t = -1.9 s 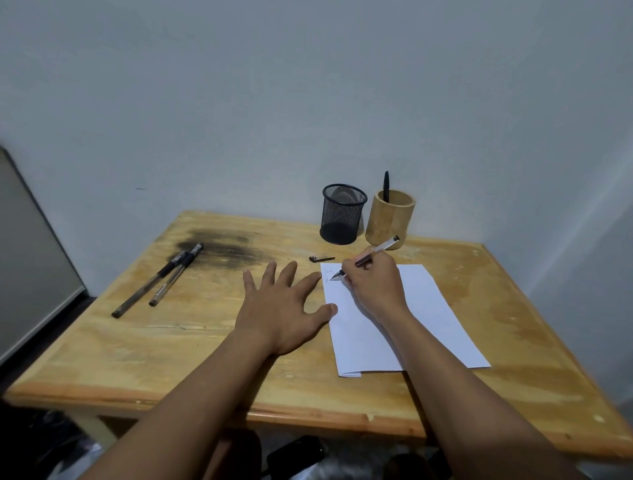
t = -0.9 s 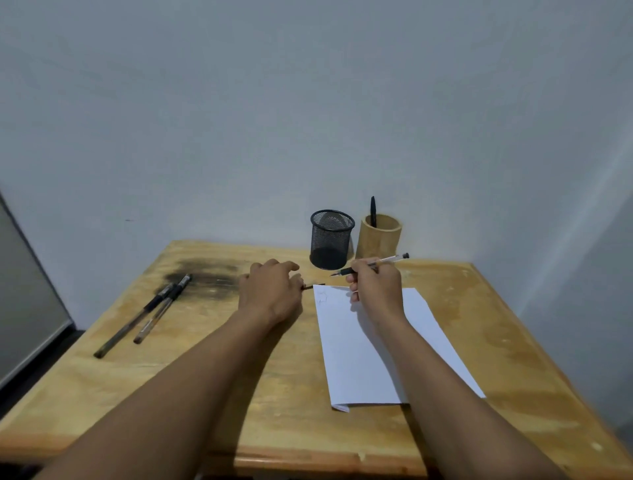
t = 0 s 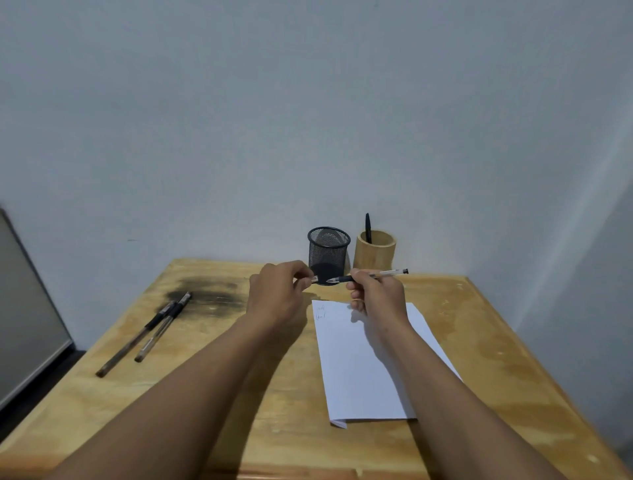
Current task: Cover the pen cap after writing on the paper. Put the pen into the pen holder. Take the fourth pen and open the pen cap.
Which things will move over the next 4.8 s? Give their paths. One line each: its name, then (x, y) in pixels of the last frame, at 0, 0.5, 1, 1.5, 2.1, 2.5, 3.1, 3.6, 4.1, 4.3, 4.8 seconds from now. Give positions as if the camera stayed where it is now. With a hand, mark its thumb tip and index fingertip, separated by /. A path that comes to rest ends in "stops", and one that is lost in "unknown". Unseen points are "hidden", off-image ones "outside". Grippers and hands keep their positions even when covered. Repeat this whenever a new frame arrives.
clear gel pen with black grip: (367, 276) (377, 263) (374, 262) (365, 253) (345, 209) (331, 232) (322, 246) stops
clear pen cap with black clip: (315, 280) (340, 265) (340, 258) (347, 249) (357, 180) (331, 205) (316, 219) stops
clear gel pen with black grip: (163, 327) (163, 327) (163, 327) (163, 327) (163, 327) (163, 327) (163, 327) (163, 327) (164, 331) (174, 332) (254, 269)
clear pen cap with black clip: (185, 299) (185, 299) (185, 299) (185, 299) (185, 299) (185, 299) (185, 299) (185, 299) (181, 300) (202, 299) (257, 298)
left hand: (308, 277)/(312, 277) (331, 264)/(337, 263) (332, 253)/(337, 254) (338, 236)/(343, 239) (338, 264)/(314, 238) (337, 264)/(317, 241) (307, 268)/(286, 241) (165, 328)/(156, 310) (152, 346)/(152, 349) (150, 346)/(158, 352) (240, 287)/(225, 268)
right hand: (353, 273)/(349, 277) (359, 255)/(357, 261) (358, 252)/(354, 260) (361, 253)/(357, 245) (344, 199)/(345, 200) (326, 224)/(331, 231) (316, 221)/(319, 213) (197, 307)/(190, 291) (180, 320)/(166, 317) (185, 322)/(169, 316) (250, 269)/(254, 275)

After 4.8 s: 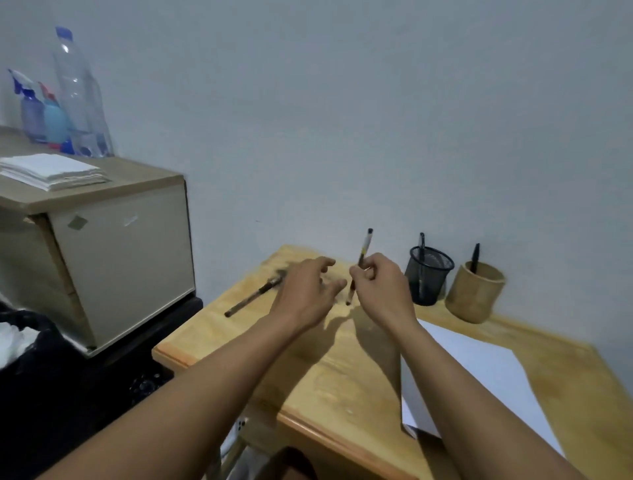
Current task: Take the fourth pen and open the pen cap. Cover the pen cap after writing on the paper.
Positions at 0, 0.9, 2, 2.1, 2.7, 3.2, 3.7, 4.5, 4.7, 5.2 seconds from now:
clear gel pen with black grip: (359, 266) (460, 291) (464, 309) (464, 308) (463, 306) (461, 303) (483, 305) (466, 327) (461, 324) (459, 322)
clear pen cap with black clip: (351, 294) (418, 283) (422, 299) (422, 298) (422, 294) (420, 295) (404, 283) (403, 309) stops
left hand: (344, 278)/(333, 259) (410, 278)/(417, 280) (413, 292)/(420, 295) (413, 295)/(418, 302) (413, 290)/(420, 300) (411, 290)/(410, 302) (396, 281)/(401, 287) (398, 297)/(399, 296) (404, 346)/(404, 327) (409, 361)/(405, 338)
right hand: (355, 266)/(357, 272) (445, 280)/(441, 286) (448, 300)/(445, 301) (447, 300)/(443, 302) (447, 300)/(443, 300) (448, 295)/(442, 298) (468, 298)/(465, 300) (442, 318)/(436, 324) (441, 315)/(431, 321) (430, 322)/(431, 327)

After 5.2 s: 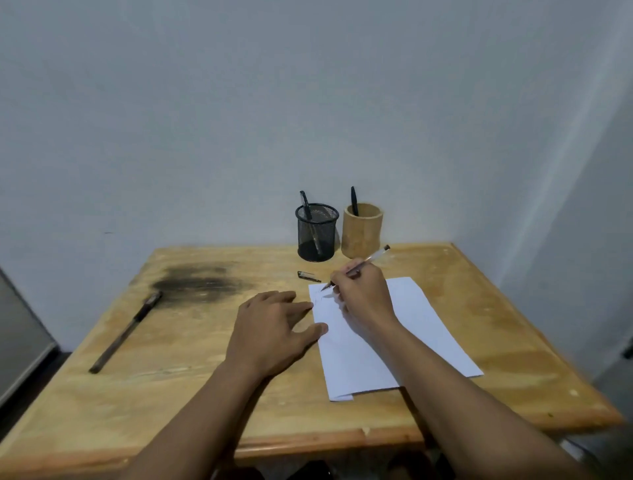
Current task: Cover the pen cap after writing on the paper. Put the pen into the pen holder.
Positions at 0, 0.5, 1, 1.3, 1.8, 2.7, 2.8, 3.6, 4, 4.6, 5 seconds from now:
clear gel pen with black grip: (356, 267) (350, 277) (347, 279) (346, 280) (349, 278) (355, 276) (362, 274) (364, 251) (361, 247) (365, 241) (346, 239)
clear pen cap with black clip: (309, 276) (309, 276) (309, 276) (309, 276) (309, 276) (309, 276) (309, 276) (303, 272) (320, 257) (328, 243) (313, 236)
left hand: (324, 323)/(315, 301) (323, 321)/(310, 292) (322, 320)/(308, 287) (322, 320)/(308, 286) (322, 320)/(309, 286) (322, 320)/(309, 287) (322, 320)/(309, 287) (295, 268)/(296, 268) (308, 261)/(312, 259) (315, 241)/(324, 239) (302, 229)/(309, 231)
right hand: (332, 277)/(334, 281) (332, 281)/(334, 289) (328, 283)/(332, 292) (326, 286)/(332, 294) (328, 284)/(334, 290) (333, 282)/(340, 289) (340, 277)/(344, 285) (348, 249)/(343, 254) (346, 244)/(343, 249) (348, 233)/(346, 235) (339, 237)/(352, 246)

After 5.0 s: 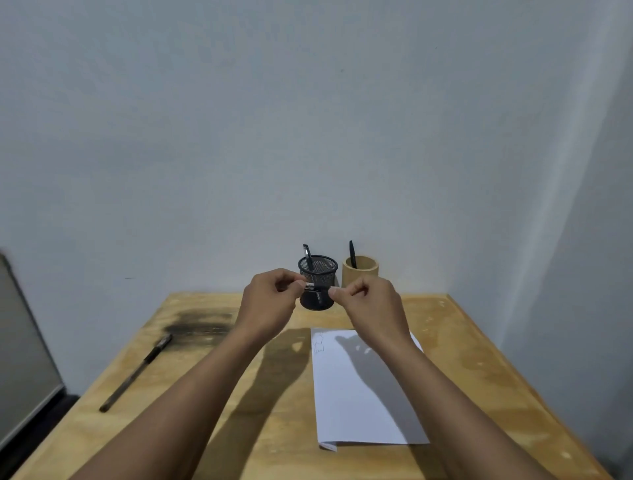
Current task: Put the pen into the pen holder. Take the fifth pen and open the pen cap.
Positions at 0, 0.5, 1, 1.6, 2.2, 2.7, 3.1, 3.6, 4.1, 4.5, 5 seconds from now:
clear gel pen with black grip: (341, 290) (345, 239) (319, 261) (316, 276) stops
clear pen cap with black clip: (311, 287) (347, 209) (317, 234) (307, 251) stops
smoky gel pen with black grip: (136, 372) (136, 372) (136, 372) (136, 372) (133, 373) (152, 353) (255, 298) (337, 295) (355, 299) (352, 306) (379, 304)
clear pen cap with black clip: (163, 341) (163, 341) (163, 341) (163, 341) (161, 345) (209, 335) (252, 326) (300, 303) (320, 306) (319, 308) (290, 308)
left hand: (300, 281)/(306, 282) (310, 276)/(292, 258) (321, 294)/(306, 272) (284, 298)/(270, 278) (128, 376)/(115, 362) (127, 356)/(130, 356) (232, 314)/(226, 301) (301, 313)/(302, 300) (313, 306)/(317, 306) (312, 307)/(317, 310) (287, 307)/(289, 315)
right hand: (333, 288)/(344, 297) (343, 231)/(342, 233) (312, 252)/(319, 256) (306, 247)/(307, 243) (158, 351)/(149, 338) (169, 348)/(161, 350) (252, 308)/(251, 316) (317, 295)/(315, 301) (333, 295)/(333, 302) (333, 301)/(332, 305) (358, 301)/(356, 302)

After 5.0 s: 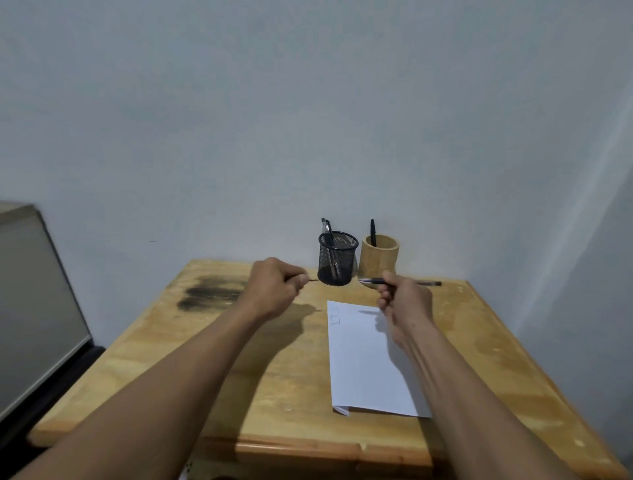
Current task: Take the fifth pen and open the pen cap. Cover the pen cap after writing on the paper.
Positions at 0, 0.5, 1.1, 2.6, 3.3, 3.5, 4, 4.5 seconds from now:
smoky gel pen with black grip: (400, 282) (375, 302) (370, 306) (367, 312) (370, 311) (377, 308) (392, 288) (389, 278)
clear pen cap with black clip: (310, 280) (315, 298) (321, 298) (321, 298) (321, 298) (321, 298) (322, 296) (334, 279)
left hand: (306, 278)/(308, 286) (316, 297)/(314, 292) (326, 339)/(323, 311) (330, 348)/(325, 314) (330, 346)/(326, 313) (330, 346)/(326, 312) (317, 293)/(316, 287) (323, 274)/(331, 274)
right hand: (377, 277)/(376, 279) (359, 297)/(351, 301) (348, 307)/(347, 315) (348, 316)/(351, 324) (350, 315)/(352, 321) (357, 308)/(359, 313) (376, 286)/(368, 291) (370, 273)/(365, 276)

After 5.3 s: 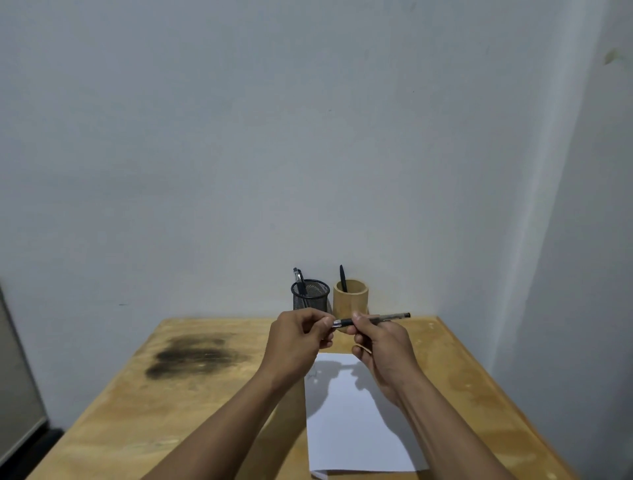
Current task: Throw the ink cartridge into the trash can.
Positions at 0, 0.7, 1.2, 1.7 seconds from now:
smoky gel pen with black grip: (370, 320) (442, 330) outside outside
clear pen cap with black clip: (335, 324) (408, 322) (576, 404) outside
left hand: (327, 318)/(334, 323) (396, 311)/(403, 312) (567, 446)/(534, 415) (565, 458)/(527, 404)
right hand: (353, 314)/(346, 322) (435, 329)/(424, 322) (623, 442)/(614, 431) outside

